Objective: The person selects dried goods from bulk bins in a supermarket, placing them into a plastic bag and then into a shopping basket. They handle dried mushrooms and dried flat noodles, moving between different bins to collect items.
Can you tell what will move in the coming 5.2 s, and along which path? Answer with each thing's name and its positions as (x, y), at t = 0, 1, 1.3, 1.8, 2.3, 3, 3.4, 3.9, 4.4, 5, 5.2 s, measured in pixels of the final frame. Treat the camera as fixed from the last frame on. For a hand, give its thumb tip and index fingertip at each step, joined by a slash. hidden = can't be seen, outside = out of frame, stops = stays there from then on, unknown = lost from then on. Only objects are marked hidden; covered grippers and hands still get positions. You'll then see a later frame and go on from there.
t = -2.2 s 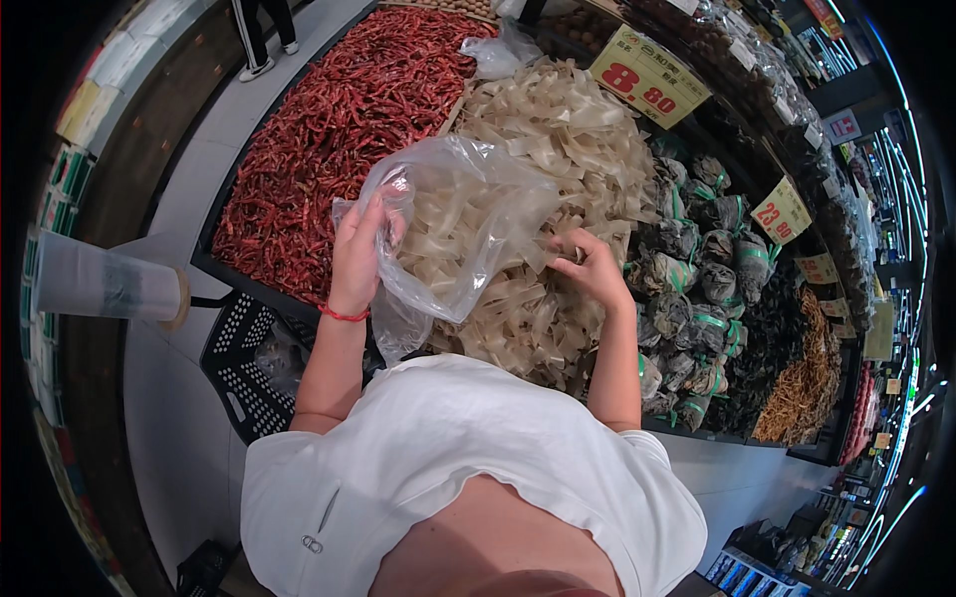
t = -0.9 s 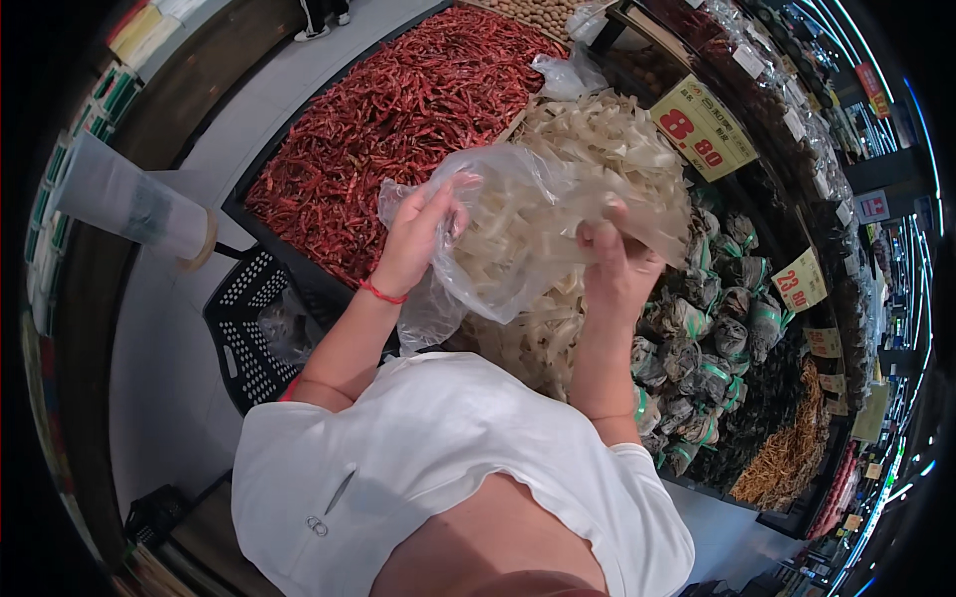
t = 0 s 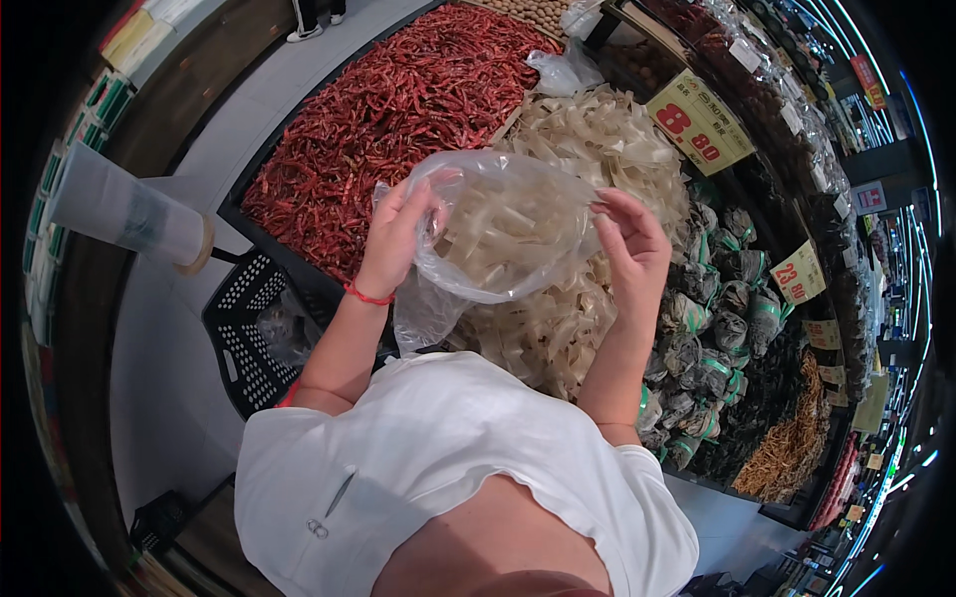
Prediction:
translucent dried flat noodles: hidden hidden hidden hidden hidden hidden hidden (532, 290) (592, 275) (607, 217) (509, 216)
left hand: (424, 180)/(454, 173) (392, 170)/(424, 160) (395, 172)/(427, 160) (394, 172)/(429, 164) (396, 172)/(428, 165) (397, 172)/(430, 165) (397, 172)/(430, 167) (398, 173)/(429, 168) (400, 174)/(432, 168) (412, 177)/(444, 174) (405, 179)/(439, 175)
right hand: (597, 222)/(604, 194) (587, 272)/(604, 245) (562, 322)/(573, 276) (541, 320)/(536, 283) (564, 301)/(558, 285) (527, 334)/(523, 285) (523, 314)/(511, 273) (534, 303)/(527, 276) (583, 281)/(586, 267) (564, 233)/(572, 200) (505, 232)/(506, 189)

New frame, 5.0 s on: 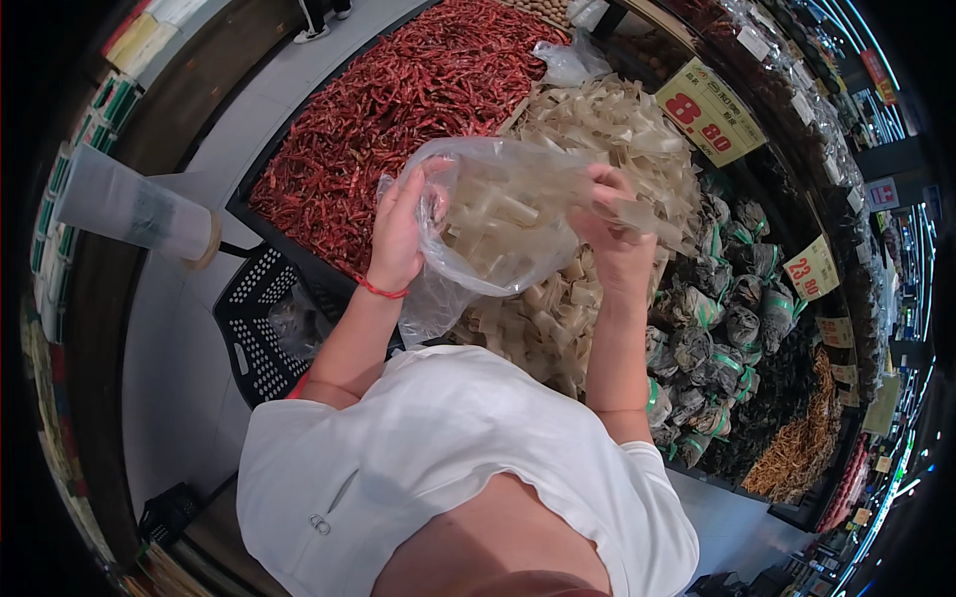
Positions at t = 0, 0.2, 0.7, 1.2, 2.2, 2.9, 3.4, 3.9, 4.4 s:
translucent dried flat noodles: (612, 206) (512, 206) hidden hidden hidden hidden hidden hidden hidden
translucent dried flat noodles: hidden hidden hidden hidden (585, 179) (597, 200) (631, 221) (495, 212) hidden
left hand: (414, 168)/(447, 165) (407, 171)/(442, 166) (382, 160)/(415, 151) (389, 167)/(423, 159) (389, 167)/(421, 162) (389, 168)/(422, 163) (400, 169)/(431, 164) stops
right hand: (568, 223)/(576, 189) (508, 222)/(508, 178) (631, 209)/(638, 190) (569, 232)/(581, 177) (570, 222)/(589, 173) (597, 215)/(613, 188) (669, 201)/(675, 187) (516, 220)/(522, 185) (580, 279)/(585, 260)

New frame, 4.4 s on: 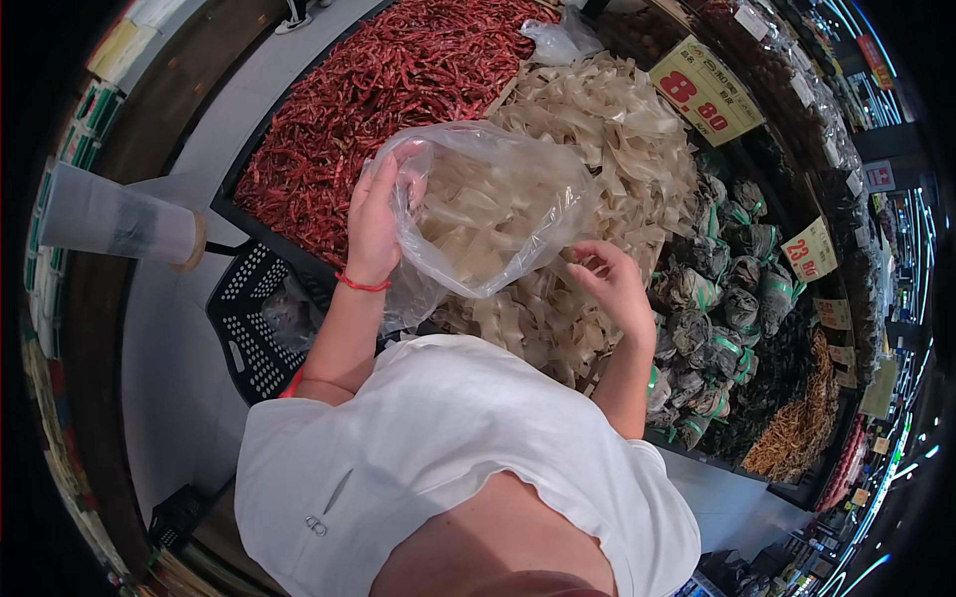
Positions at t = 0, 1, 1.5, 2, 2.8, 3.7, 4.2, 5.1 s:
translucent dried flat noodles: hidden hidden hidden hidden hidden (562, 233) (601, 220) hidden
right hand: (577, 265)/(581, 245) (576, 246)/(586, 229) (626, 247)/(630, 243) (590, 232)/(599, 213) (525, 249)/(536, 197) (553, 252)/(554, 229) (616, 225)/(629, 224) (554, 269)/(561, 225)

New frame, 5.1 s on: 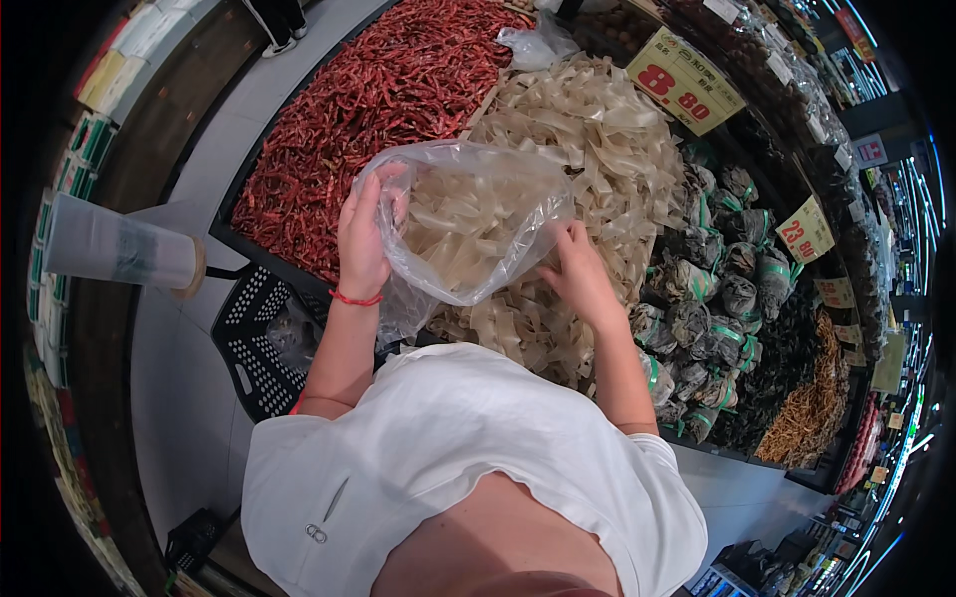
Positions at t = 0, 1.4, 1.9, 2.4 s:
translucent dried flat noodles: hidden (586, 240) (495, 176) hidden
right hand: (545, 271)/(548, 227) (593, 252)/(605, 234) (518, 196)/(537, 159) (546, 204)/(555, 180)

